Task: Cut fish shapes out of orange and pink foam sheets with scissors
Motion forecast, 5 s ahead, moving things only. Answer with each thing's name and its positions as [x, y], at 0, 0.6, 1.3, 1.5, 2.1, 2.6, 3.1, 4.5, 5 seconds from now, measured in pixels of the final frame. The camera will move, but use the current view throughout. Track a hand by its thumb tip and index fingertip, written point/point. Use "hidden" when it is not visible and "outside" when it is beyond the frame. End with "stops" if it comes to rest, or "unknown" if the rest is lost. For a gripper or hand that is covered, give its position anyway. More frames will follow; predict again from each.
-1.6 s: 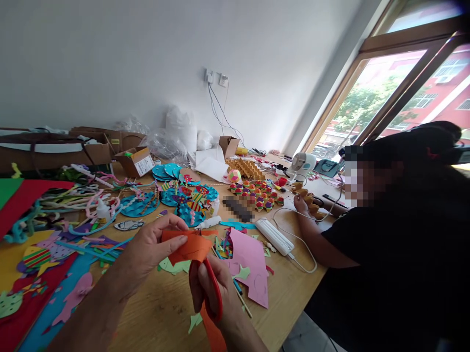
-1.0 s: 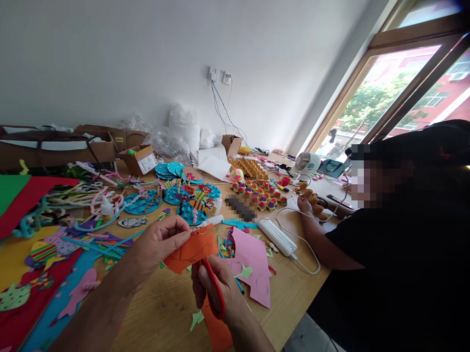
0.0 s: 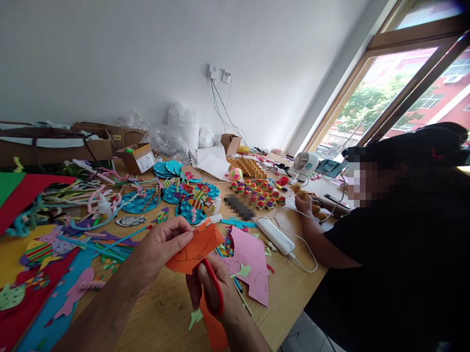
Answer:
orange foam piece with fish outline: [195, 249] [199, 250] [201, 251] [200, 252] [200, 253] [192, 265] [187, 276] [177, 290] [189, 244]
red-handled scissors: [210, 274] [209, 277] [210, 279] [210, 280] [211, 282] [211, 287] [213, 293] [209, 256] [223, 239]
left hand: [197, 231]/[190, 240] [202, 234]/[194, 244] [204, 234]/[196, 246] [202, 237]/[195, 247] [199, 236]/[194, 247] [195, 244]/[191, 251] [191, 254]/[185, 259] [181, 271]/[180, 264] [186, 225]/[185, 222]
right hand: [200, 262]/[188, 280] [199, 262]/[183, 283] [199, 263]/[191, 284] [199, 263]/[190, 285] [199, 264]/[179, 285] [200, 274]/[196, 299] [198, 285]/[207, 312] [185, 274]/[196, 261] [201, 238]/[211, 234]

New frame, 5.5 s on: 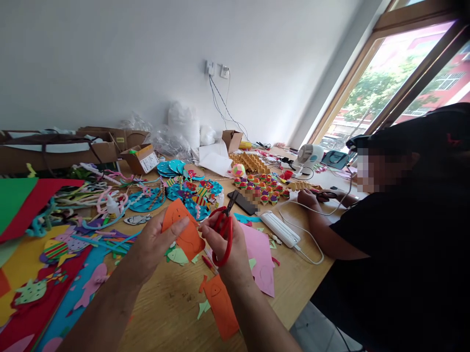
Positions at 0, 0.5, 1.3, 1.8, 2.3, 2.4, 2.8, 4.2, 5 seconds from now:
orange foam piece with fish outline: [184, 231] [182, 238] [171, 226] [170, 223] [161, 218] [167, 220] [171, 223] [176, 224] [176, 225]
red-handled scissors: [222, 229] [219, 232] [198, 255] [196, 262] [196, 260] [194, 259] [194, 260] [197, 260] [200, 262]
left hand: [195, 217]/[193, 226] [194, 222]/[186, 230] [187, 219]/[182, 215] [184, 216]/[183, 217] [181, 212]/[179, 211] [185, 214]/[182, 212] [187, 216]/[184, 216] [189, 218]/[188, 221] [191, 218]/[189, 223]
right hand: [201, 225]/[211, 224] [195, 231]/[205, 228] [188, 244]/[191, 254] [183, 246]/[184, 264] [184, 244]/[187, 264] [183, 244]/[184, 263] [182, 243]/[183, 264] [187, 241]/[187, 265] [190, 244]/[190, 265]

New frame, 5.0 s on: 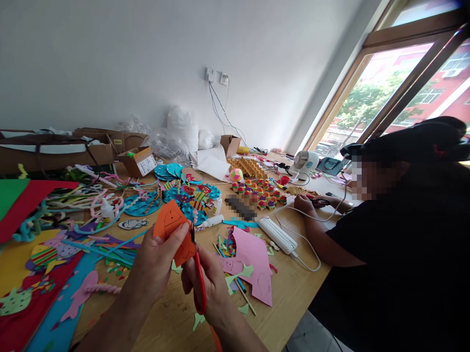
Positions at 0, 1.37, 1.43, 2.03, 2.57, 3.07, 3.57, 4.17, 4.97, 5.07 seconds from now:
orange foam piece with fish outline: [174, 231] [176, 232] [176, 232] [176, 237] [175, 240] [175, 241] [175, 240] [174, 245] [181, 245] [184, 244]
red-handled scissors: [198, 270] [202, 270] [203, 270] [204, 275] [203, 276] [203, 277] [203, 277] [204, 280] [206, 280] [207, 278]
left hand: [191, 224]/[188, 229] [195, 226]/[190, 229] [195, 226]/[190, 229] [193, 231]/[191, 235] [192, 236]/[192, 234] [192, 238]/[191, 239] [189, 236]/[188, 241] [188, 238]/[187, 241] [195, 233]/[192, 233] [199, 233]/[194, 232]
right hand: [189, 251]/[188, 273] [190, 253]/[192, 277] [189, 253]/[193, 277] [187, 265]/[200, 284] [189, 270]/[204, 289] [192, 273]/[202, 290] [191, 271]/[204, 290] [192, 273]/[203, 291] [188, 269]/[198, 289] [190, 266]/[198, 288]

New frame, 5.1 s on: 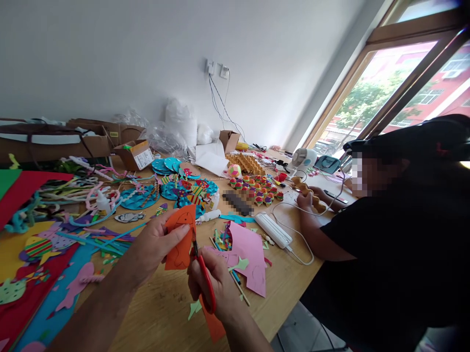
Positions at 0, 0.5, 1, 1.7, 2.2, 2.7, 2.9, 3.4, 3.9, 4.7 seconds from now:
orange foam piece with fish outline: [180, 237] [184, 239] [185, 240] [187, 240] [189, 244] [189, 243] [188, 244] [188, 245] [189, 245] [190, 249]
left hand: [195, 226]/[190, 225] [200, 227]/[193, 227] [200, 227]/[191, 231] [202, 228]/[195, 230] [204, 231]/[196, 238] [204, 230]/[196, 236] [201, 228]/[196, 235] [200, 229]/[196, 237] [201, 229]/[196, 235] [205, 230]/[201, 239]
right hand: [186, 257]/[193, 279] [196, 256]/[195, 277] [199, 256]/[194, 276] stops

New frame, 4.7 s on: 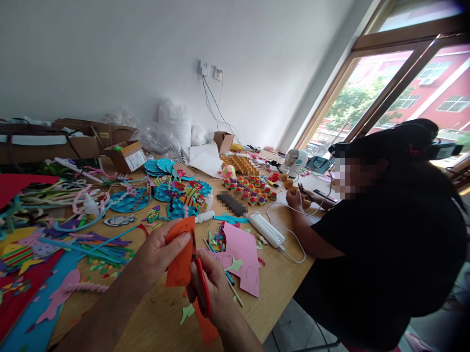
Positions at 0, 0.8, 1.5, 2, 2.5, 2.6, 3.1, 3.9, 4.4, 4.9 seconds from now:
orange foam piece with fish outline: [180, 251] [180, 252] [177, 255] [177, 257] [178, 258] [179, 258] [176, 260] [164, 267] [166, 271] [162, 276]
red-handled scissors: [201, 273] [202, 273] [200, 275] [202, 276] [202, 276] [203, 276] [201, 277] [199, 283] [201, 285] [202, 287]
left hand: [195, 232]/[191, 241] [195, 233]/[191, 239] [195, 233]/[192, 238] [197, 236]/[194, 240] [198, 236]/[195, 239] [198, 236]/[196, 240] [196, 238]/[196, 238] [188, 242]/[189, 248] [192, 248]/[192, 255] [189, 254]/[188, 266]
right hand: [190, 257]/[192, 279] [187, 259]/[193, 283] [187, 258]/[193, 283] [188, 259]/[193, 282] [193, 261]/[194, 281] [193, 261]/[193, 282] [186, 266]/[196, 285] [183, 275]/[195, 295] [186, 270]/[195, 291] [186, 279]/[200, 295]

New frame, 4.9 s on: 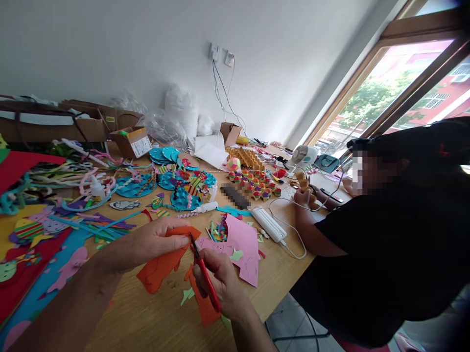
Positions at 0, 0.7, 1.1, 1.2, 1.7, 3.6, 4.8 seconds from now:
orange foam piece with fish outline: [167, 259] [183, 215] [166, 202] [158, 206] [152, 212] [161, 214] [164, 216]
red-handled scissors: [205, 273] [212, 248] [195, 242] [189, 246] [184, 254] [193, 255] [196, 260]
left hand: [194, 240]/[193, 252] [176, 194]/[183, 204] [185, 210]/[179, 208] [178, 206]/[176, 207] [175, 206]/[175, 205] [182, 212]/[183, 212] [186, 215]/[190, 219]
right hand: [189, 264]/[202, 280] [202, 233]/[203, 257] [188, 222]/[183, 247] [181, 225]/[178, 250] [173, 234]/[173, 259] [183, 237]/[182, 261] [181, 242]/[187, 266]

